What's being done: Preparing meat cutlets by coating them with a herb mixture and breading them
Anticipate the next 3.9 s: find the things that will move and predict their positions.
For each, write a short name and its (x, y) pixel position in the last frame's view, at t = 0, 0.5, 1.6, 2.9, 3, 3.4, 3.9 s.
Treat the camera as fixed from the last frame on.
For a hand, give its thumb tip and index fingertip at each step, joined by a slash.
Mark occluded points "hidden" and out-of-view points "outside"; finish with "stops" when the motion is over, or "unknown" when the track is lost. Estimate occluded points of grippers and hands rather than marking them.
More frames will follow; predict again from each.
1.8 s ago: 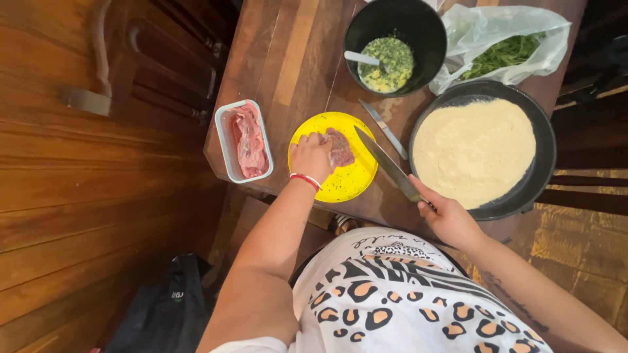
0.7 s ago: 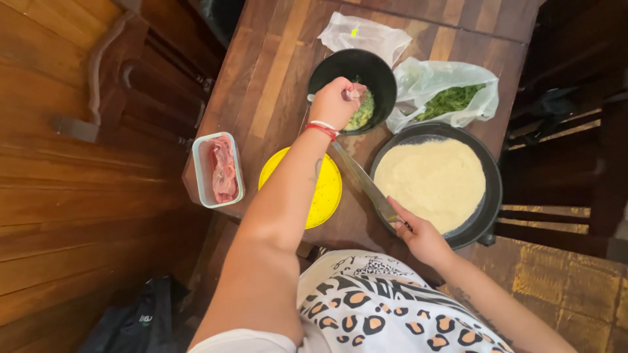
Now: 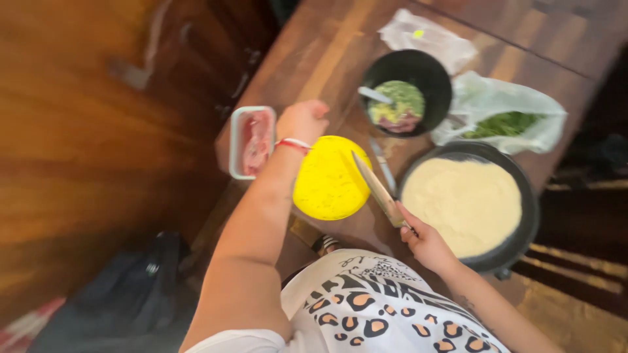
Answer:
large kitchen knife: (380, 193) (339, 190) (340, 194) (369, 193) (365, 193) (350, 186) (347, 187)
triangular raw meat slice: hidden (257, 131) (256, 127) (342, 172) (341, 171) (345, 176) (347, 174)
left hand: (324, 120)/(326, 110) (266, 150)/(259, 139) (258, 139)/(259, 130) (321, 196)/(329, 188) (323, 190)/(334, 178) (329, 186)/(336, 178) (333, 182)/(335, 184)
right hand: (404, 228)/(398, 206) (369, 223)/(359, 201) (367, 232)/(358, 207) (389, 231)/(385, 208) (385, 231)/(380, 209) (368, 230)/(364, 203) (364, 228)/(359, 203)

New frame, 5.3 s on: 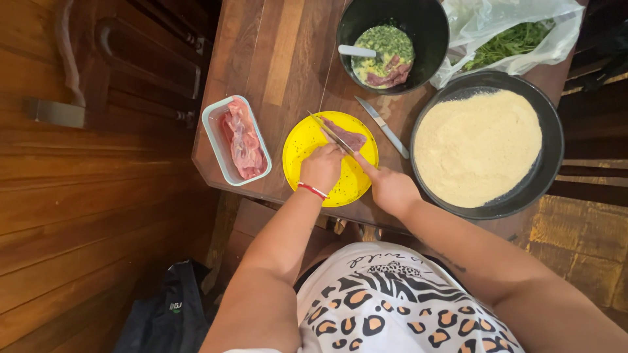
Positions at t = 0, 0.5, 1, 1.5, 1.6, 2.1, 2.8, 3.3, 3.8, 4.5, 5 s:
large kitchen knife: (341, 143) (348, 152) (362, 161) (365, 163) (365, 164) (371, 167) (369, 168) (344, 163) (335, 158) (344, 167) (363, 180)
triangular raw meat slice: (347, 137) (355, 145) (362, 149) (364, 150) (364, 151) (367, 150) (364, 150) (341, 150) (332, 148) (333, 148) (337, 150)
left hand: (341, 154)/(343, 157) (345, 156)/(342, 160) (349, 157)/(344, 163) (349, 156)/(346, 156) (349, 155)/(347, 157) (351, 155)/(348, 155) (352, 156)/(350, 159) (327, 156)/(326, 154) (325, 158)/(322, 158) (319, 153)/(314, 157) (313, 150)/(311, 154)
right hand: (374, 182)/(356, 154) (385, 194)/(365, 165) (394, 203)/(377, 173) (396, 203)/(381, 173) (397, 203)/(381, 173) (404, 206)/(388, 175) (402, 208)/(387, 178) (380, 196)/(361, 170) (371, 189)/(351, 165) (388, 201)/(362, 174) (439, 228)/(398, 192)

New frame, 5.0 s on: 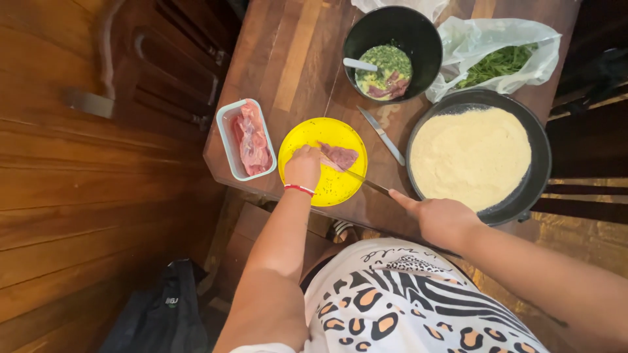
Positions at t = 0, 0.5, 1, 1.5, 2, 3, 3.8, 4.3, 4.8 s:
large kitchen knife: (361, 178) (365, 185) (356, 178) (351, 176) (353, 178) (329, 177) (380, 143) (389, 158) (374, 160)
triangular raw meat slice: (339, 156) (339, 157) (339, 156) (339, 157) (336, 159) (321, 162) (336, 157) (368, 102) (407, 76)
left hand: (318, 155)/(315, 159) (311, 159)/(310, 158) (333, 177)/(329, 168) (336, 173)/(334, 176) (324, 160)/(321, 170) (253, 119)/(266, 124) (334, 159)/(333, 157) (375, 108)/(374, 105) (382, 83)/(391, 78)
right hand: (430, 225)/(393, 192) (440, 220)/(400, 193) (409, 216)/(382, 186) (404, 214)/(377, 185) (406, 215)/(376, 186) (368, 207)/(347, 182) (402, 201)/(394, 167) (414, 195)/(403, 167) (401, 185)/(390, 160)

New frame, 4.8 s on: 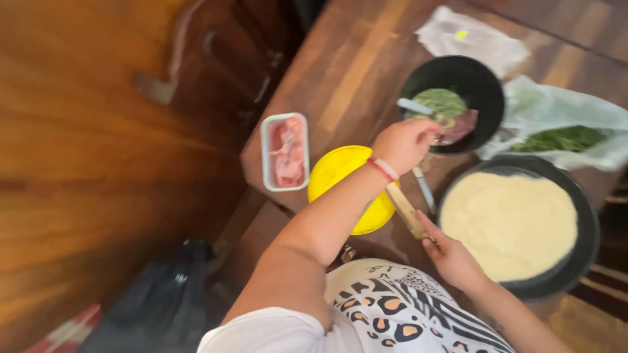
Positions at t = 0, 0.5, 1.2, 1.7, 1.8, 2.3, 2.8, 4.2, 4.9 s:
large kitchen knife: (403, 207) (372, 204) (391, 205) (406, 200) (403, 203) (383, 205) (385, 204) (383, 193) (396, 210)
thin pink raw meat slice: hidden (277, 141) (271, 147) (356, 181) (356, 182) (352, 187) (354, 186) (350, 188) (436, 136)
left hand: (430, 135)/(439, 131) (302, 149)/(300, 153) (277, 145)/(267, 137) (351, 199)/(358, 186) (342, 202)/(352, 192) (343, 192)/(340, 182) (354, 199)/(345, 185) (342, 201)/(332, 197) (421, 132)/(425, 128)
right hand: (425, 240)/(419, 211) (399, 241)/(391, 212) (415, 248)/(409, 220) (424, 245)/(422, 215) (421, 248)/(419, 218) (405, 249)/(400, 220) (411, 254)/(403, 223) (414, 238)/(400, 206) (413, 247)/(407, 216)

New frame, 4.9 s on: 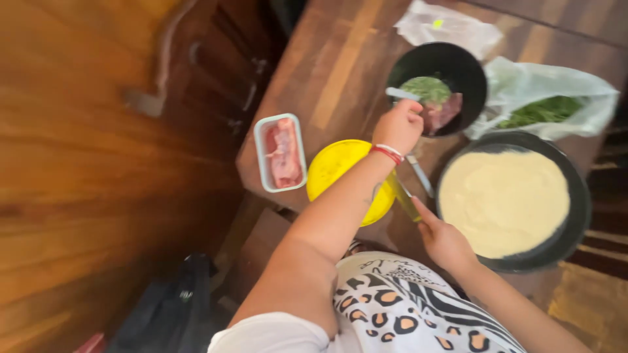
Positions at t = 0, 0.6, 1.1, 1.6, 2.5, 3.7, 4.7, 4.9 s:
large kitchen knife: (401, 194) (382, 190) (387, 196) (400, 190) (408, 191) (397, 217) (389, 209) (391, 208)
long fatty raw meat slice: (284, 153) (287, 139) (280, 155) (323, 153) (355, 181) stops
left hand: (418, 116)/(421, 111) (297, 162)/(292, 158) (283, 150)/(283, 147) (318, 165)/(326, 152) (379, 206)/(383, 182) (355, 180)/(354, 181) (350, 176)/(349, 178) (350, 177)/(349, 179)
right hand: (422, 228)/(413, 199) (411, 228)/(399, 198) (414, 234)/(403, 204) (425, 230)/(416, 203) (428, 235)/(424, 208) (439, 258)/(425, 231) (426, 251)/(410, 229) (429, 252)/(412, 229)

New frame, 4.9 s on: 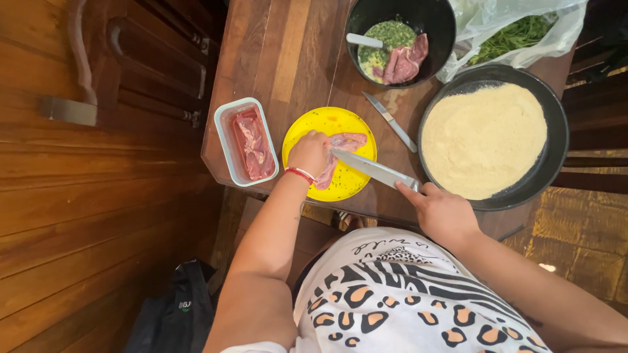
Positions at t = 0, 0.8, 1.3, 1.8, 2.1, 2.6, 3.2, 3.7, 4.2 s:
large kitchen knife: (376, 171) (385, 170) (391, 162) (371, 157) (383, 151) (396, 148) (363, 161) (363, 165) (357, 161)
left hand: (326, 147)/(326, 149) (331, 164)/(327, 165) (327, 176)/(318, 173) (332, 168)/(322, 165) (332, 156)/(326, 149) (315, 141)/(313, 130) (303, 139)/(299, 135) stops
right hand: (421, 207)/(400, 188) (419, 214)/(406, 182) (435, 191)/(421, 172) (412, 182)/(400, 169) (424, 184)/(412, 169) (426, 182)/(415, 165) (407, 192)/(394, 175) (403, 193)/(390, 179) (399, 188)/(387, 174)

